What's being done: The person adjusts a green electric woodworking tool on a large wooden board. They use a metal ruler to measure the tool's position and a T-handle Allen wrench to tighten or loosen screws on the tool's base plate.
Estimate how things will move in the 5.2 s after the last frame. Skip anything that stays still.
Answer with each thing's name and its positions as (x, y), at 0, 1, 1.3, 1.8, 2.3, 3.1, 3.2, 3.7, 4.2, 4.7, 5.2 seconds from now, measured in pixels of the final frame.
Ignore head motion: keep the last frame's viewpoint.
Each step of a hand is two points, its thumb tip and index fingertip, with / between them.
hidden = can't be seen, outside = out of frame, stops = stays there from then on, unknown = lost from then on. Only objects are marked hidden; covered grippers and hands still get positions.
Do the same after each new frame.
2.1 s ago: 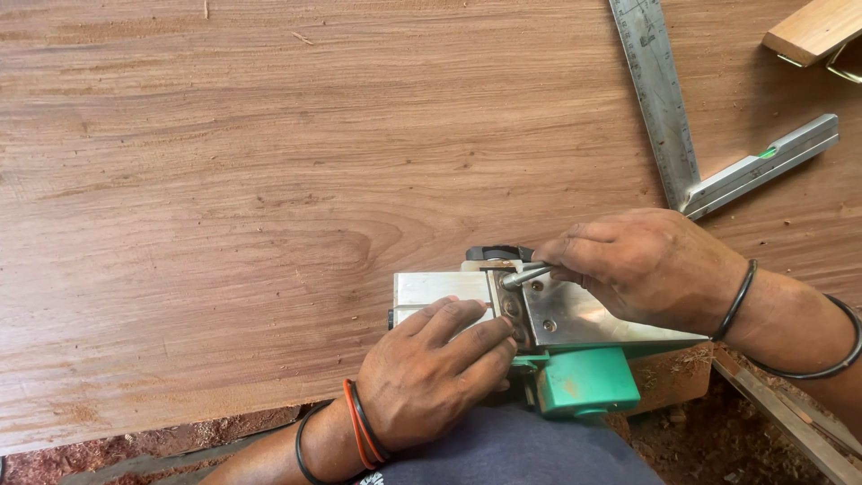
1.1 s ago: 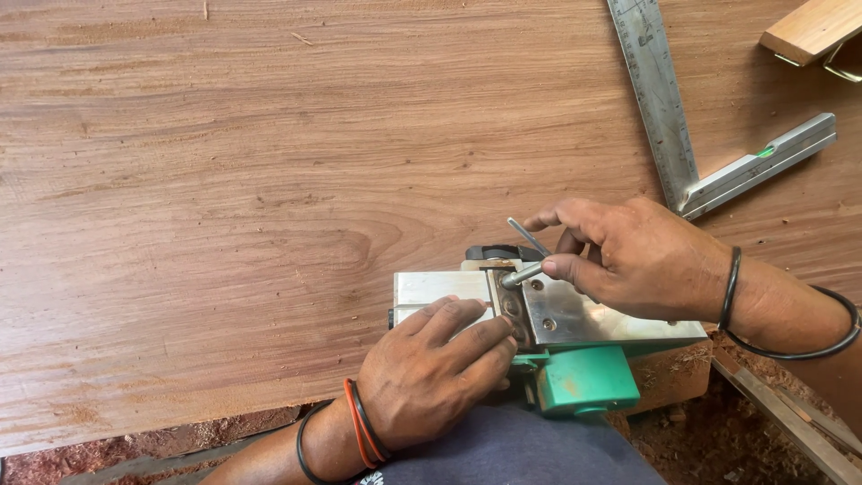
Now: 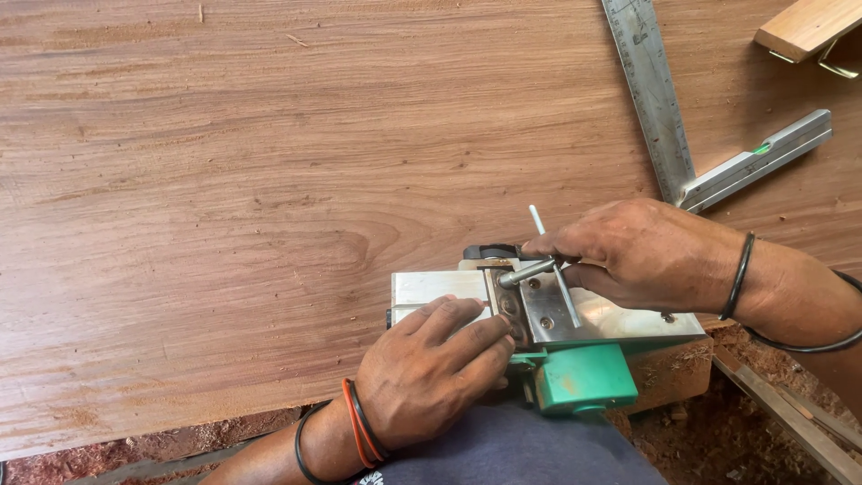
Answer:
T-handle socket wrench: (545, 265) (538, 265) (537, 267) (560, 135) (555, 166) stops
metal try square ruler with level: (661, 119) (661, 119) (661, 119) (661, 119) (663, 133) (547, 314) (544, 316) (527, 318) (523, 322) (520, 321) (514, 322)
green electric planer: (550, 327) (550, 328) (551, 329) (548, 335) (551, 353) (541, 351) (542, 352) (542, 345) stops
left hand: (498, 386)/(506, 343) (500, 384)/(511, 342) (500, 386)/(509, 343) (493, 384)/(514, 346) (498, 392)/(530, 359) (486, 377)/(494, 345) (488, 377)/(495, 344) stops
right hand: (555, 283)/(520, 244) (547, 283)/(549, 257) (543, 285)/(550, 258) (562, 151)/(544, 131) (637, 131)/(681, 93) (557, 257)/(533, 204) (553, 257)/(527, 204) (544, 256)/(524, 209) stops

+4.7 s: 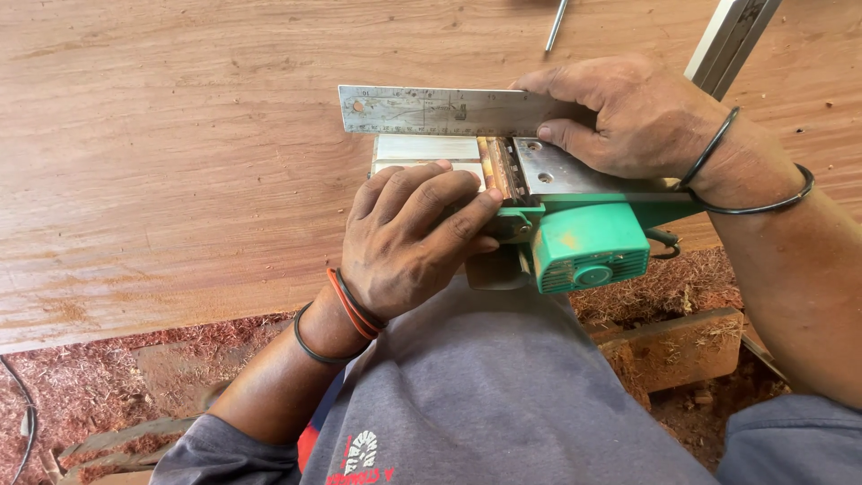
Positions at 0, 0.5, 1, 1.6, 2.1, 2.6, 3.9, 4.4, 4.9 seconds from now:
metal try square ruler with level: (516, 113) (509, 117) (510, 120) (501, 126) (496, 137) (493, 146) (494, 152) (498, 147) (486, 144)
green electric planer: (547, 197) (544, 197) (544, 197) (538, 198) (536, 201) (533, 208) (535, 212) (538, 208) (528, 210)
left hand: (494, 242)/(499, 192) (492, 241)/(497, 191) (492, 241)/(492, 194) (491, 239)/(491, 191) (493, 243)/(492, 194) (483, 249)/(491, 197) (483, 249)/(490, 200) (486, 244)/(487, 201) (490, 245)/(483, 202)
right hand: (545, 131)/(526, 83) (545, 132)/(524, 86) (548, 134)/(524, 87) (546, 133)/(521, 88) (545, 134)/(517, 93) (539, 132)/(515, 86) (544, 134)/(524, 92) (549, 134)/(524, 90) (541, 137)/(521, 103)

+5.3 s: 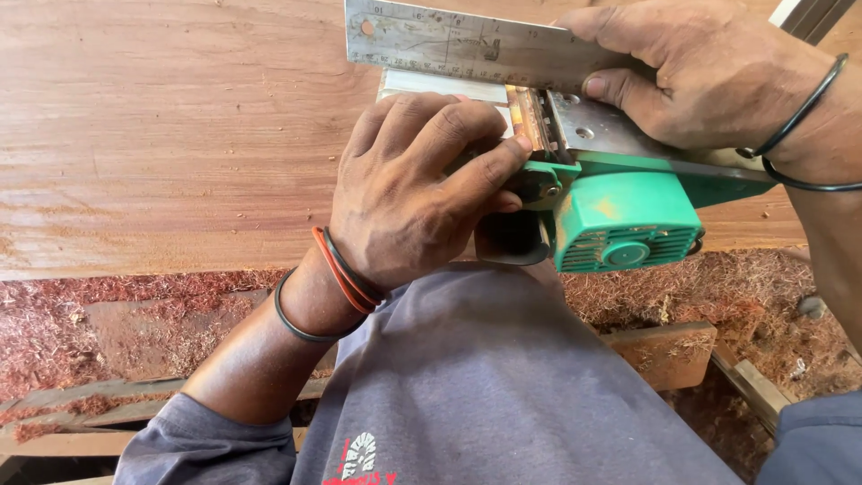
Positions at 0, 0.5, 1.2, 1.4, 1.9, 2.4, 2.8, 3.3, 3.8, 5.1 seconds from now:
right hand: (586, 82)/(566, 38) (586, 77)/(560, 46) (589, 76)/(562, 40) (588, 73)/(568, 29) (594, 79)/(571, 24) (592, 75)/(570, 17) (589, 75)/(567, 20) (593, 78)/(569, 31) (590, 83)/(570, 30) (591, 81)/(566, 22)

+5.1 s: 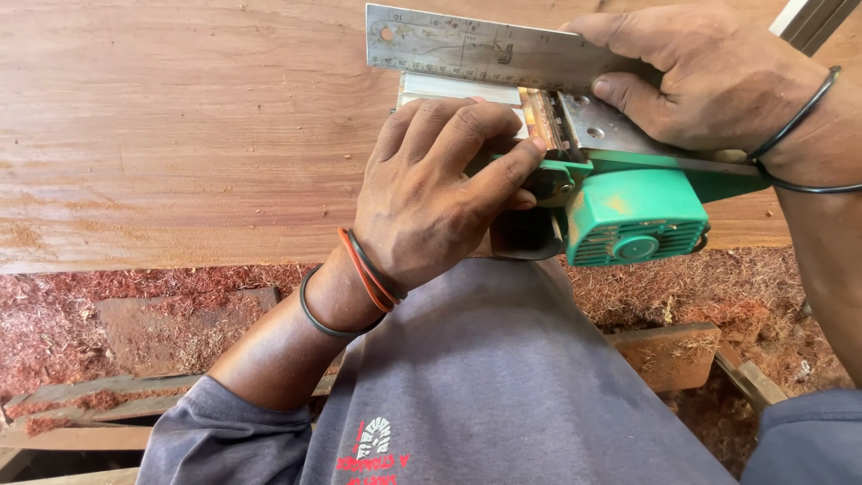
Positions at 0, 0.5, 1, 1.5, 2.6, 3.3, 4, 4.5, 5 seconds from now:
left hand: (521, 199)/(533, 150) (527, 198)/(539, 142) (529, 201)/(537, 144) (532, 203)/(539, 149) (527, 194)/(518, 121) (524, 196)/(533, 149) (523, 198)/(533, 138) stops
right hand: (597, 85)/(574, 31) (596, 89)/(566, 35) (597, 86)/(576, 33) (595, 89)/(573, 42) (589, 90)/(564, 38) (588, 84)/(561, 45) (592, 81)/(571, 23) (597, 78)/(572, 21) (615, 85)/(593, 17)

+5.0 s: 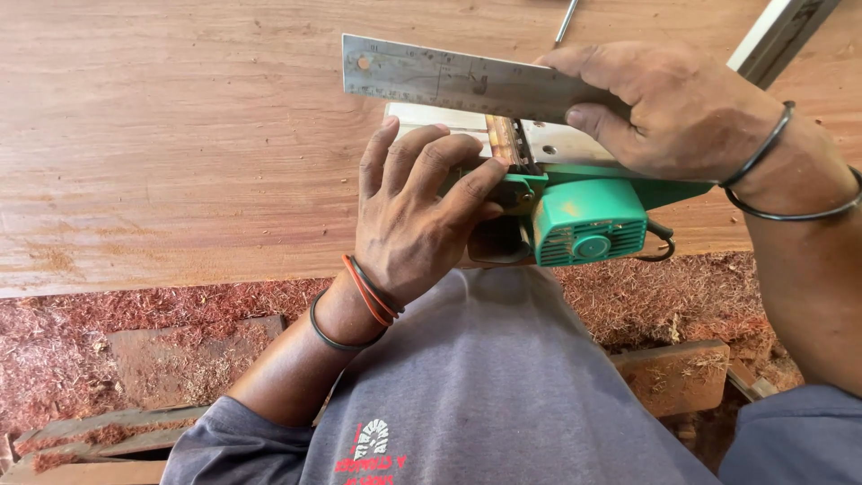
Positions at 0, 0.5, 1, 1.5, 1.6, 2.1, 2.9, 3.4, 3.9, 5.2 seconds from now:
metal try square ruler with level: (541, 93) (542, 119) stops
right hand: (574, 116)/(551, 61) (577, 143)/(553, 91) (573, 143)/(545, 95) (571, 145)/(546, 96) (571, 143)/(547, 96) (572, 142)/(548, 95) (569, 142)/(555, 91) (569, 139)/(551, 91) (570, 141)/(552, 91) (568, 144)/(552, 106)

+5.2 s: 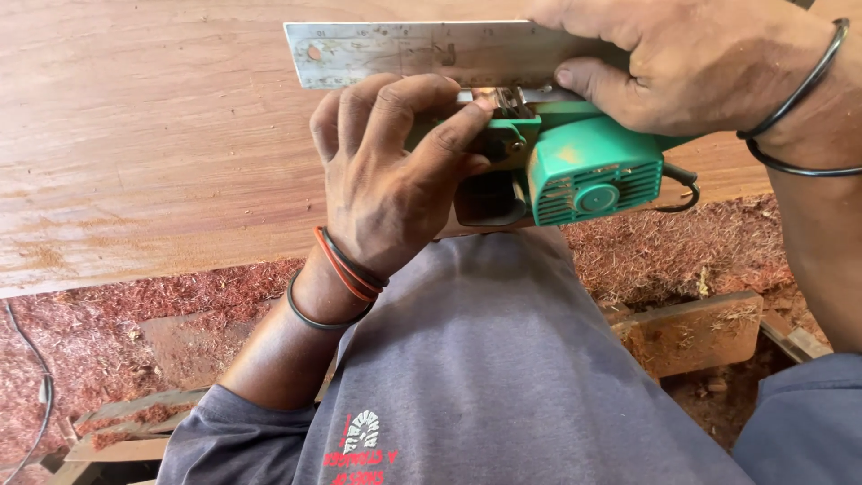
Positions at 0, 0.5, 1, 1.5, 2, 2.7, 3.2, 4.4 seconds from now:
metal try square ruler with level: (521, 54) (516, 49) (514, 50) (519, 54) (517, 50) outside (740, 127) (739, 235)
green electric planer: (539, 125) (544, 118) (544, 117) (538, 121) (534, 121) (537, 116) (520, 115) (525, 90)
left hand: (485, 157)/(488, 97) (474, 156)/(490, 94) (485, 151)/(493, 95) (473, 157)/(481, 106) (473, 157)/(478, 103) (476, 172)/(465, 129) (462, 198)/(490, 91) (461, 179)/(488, 100)
right hand: (559, 75)/(537, 28) (552, 67)/(522, 17) (550, 70)/(516, 21) (554, 73)/(534, 17) (556, 72)/(534, 13) outside (796, 106)/(769, 84) (810, 239)/(779, 207)

